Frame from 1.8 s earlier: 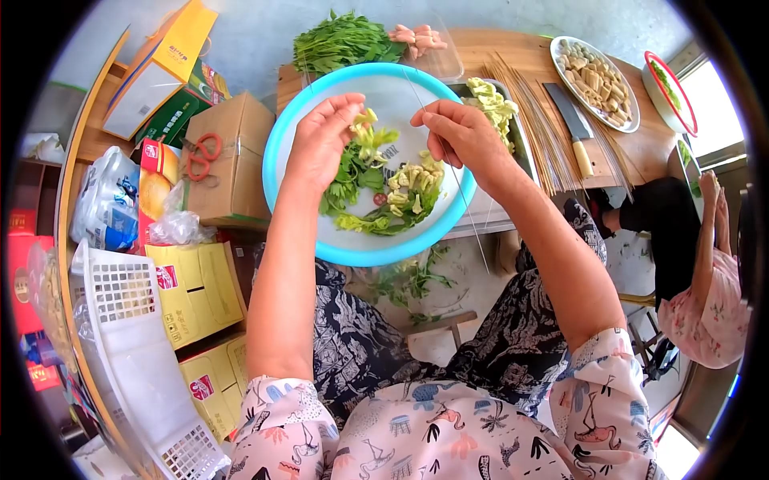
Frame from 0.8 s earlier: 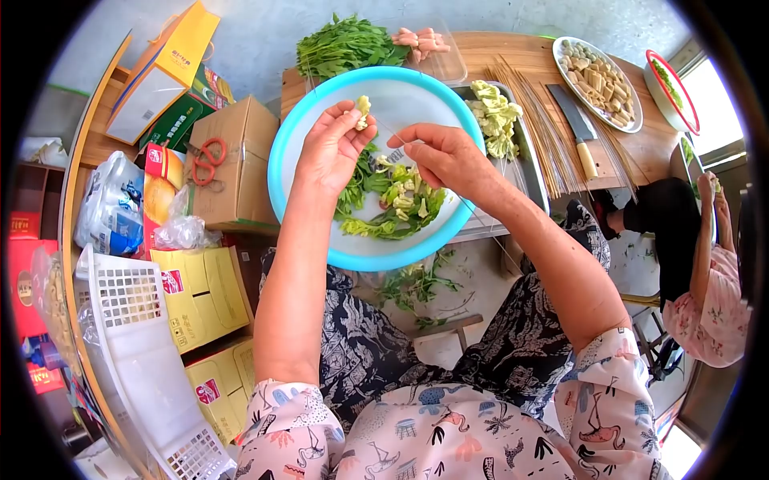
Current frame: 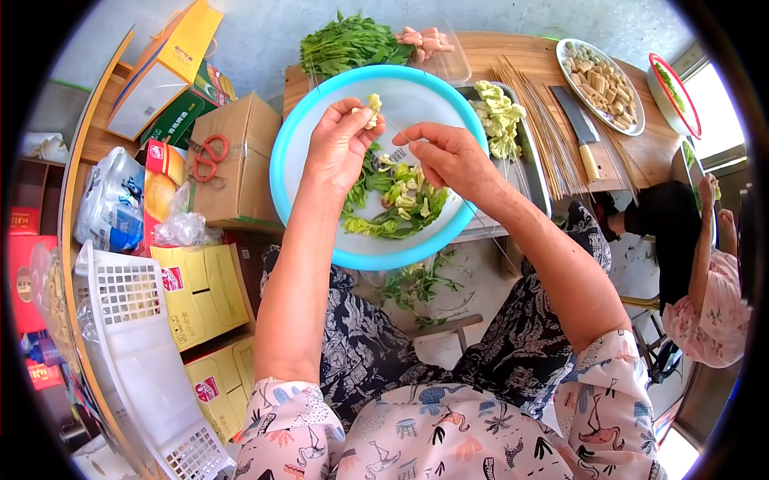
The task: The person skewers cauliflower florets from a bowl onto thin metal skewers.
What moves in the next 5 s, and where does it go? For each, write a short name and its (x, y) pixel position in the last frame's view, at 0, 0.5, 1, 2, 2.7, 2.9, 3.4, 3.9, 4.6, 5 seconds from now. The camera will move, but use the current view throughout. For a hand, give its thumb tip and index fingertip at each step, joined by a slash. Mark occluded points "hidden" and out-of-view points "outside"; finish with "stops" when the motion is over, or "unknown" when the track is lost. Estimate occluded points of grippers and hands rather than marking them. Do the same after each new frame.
thin metal skewer: (458, 194) (459, 197) (461, 194) (484, 183) (472, 191) (470, 193) (471, 193) (470, 194) (471, 189) (489, 170)
small cauliflower floret: (371, 110) (379, 110) (404, 122) (437, 100) (413, 124) (408, 128) (409, 127) (408, 130) (419, 122) (453, 88)
long-stemmed cauliflower floret: hidden hidden hidden hidden (371, 105) (370, 106) (375, 108) (375, 110) (404, 120) (438, 93)
left hand: (368, 110)/(357, 103) (374, 112)/(364, 104) (401, 122)/(390, 111) (418, 181)/(423, 164) (366, 104)/(369, 101) (361, 101)/(369, 101) (366, 103)/(377, 102) (366, 105)/(377, 103) (392, 117)/(403, 114) (434, 165)/(434, 162)
right hand: (414, 146)/(400, 149) (415, 146)/(399, 148) (414, 135)/(408, 147) (448, 117)/(437, 125) (426, 140)/(422, 149) (421, 143)/(419, 152) (422, 143)/(419, 152) (421, 145)/(418, 153) (423, 135)/(416, 147) (457, 104)/(444, 115)

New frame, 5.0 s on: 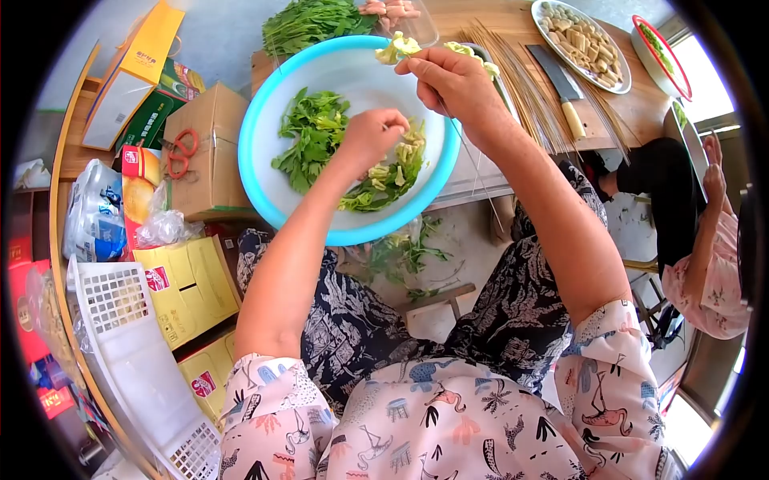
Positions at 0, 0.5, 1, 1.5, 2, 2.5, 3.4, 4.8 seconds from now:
thin metal skewer: (454, 127) (462, 125) (447, 139) (437, 147) stops
small cauliflower floret: (406, 46) (416, 45) (390, 64) (377, 85) (375, 88) (373, 90) (372, 95) (359, 98)
long-stemmed cauliflower floret: (389, 53) (398, 52) (374, 72) (362, 95) (360, 97) (358, 99) (358, 104) (349, 95)
thick cauliflower floret: hidden (403, 128) (339, 74) (331, 76) (325, 80) (328, 83) (329, 90) (341, 93)
left hand: (402, 130)/(403, 127) (397, 130)/(400, 118) (331, 80)/(334, 70) (322, 75)/(327, 67) (316, 75)/(324, 73) (318, 78)/(327, 79) (321, 84)/(330, 86) (329, 82)/(338, 82)
right hand: (412, 61)/(399, 75) (420, 63)/(408, 76) (399, 83)/(392, 96) (386, 104)/(382, 116) stops

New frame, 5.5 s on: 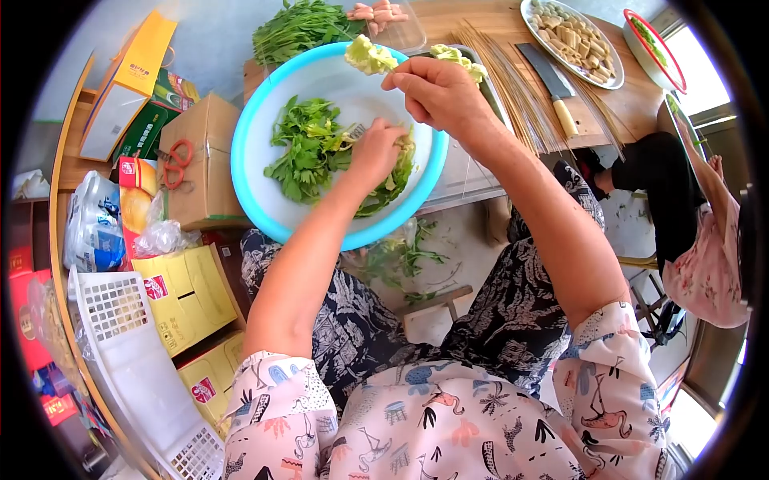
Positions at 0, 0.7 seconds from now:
left hand: (400, 143)/(405, 133) (327, 94)/(337, 87)

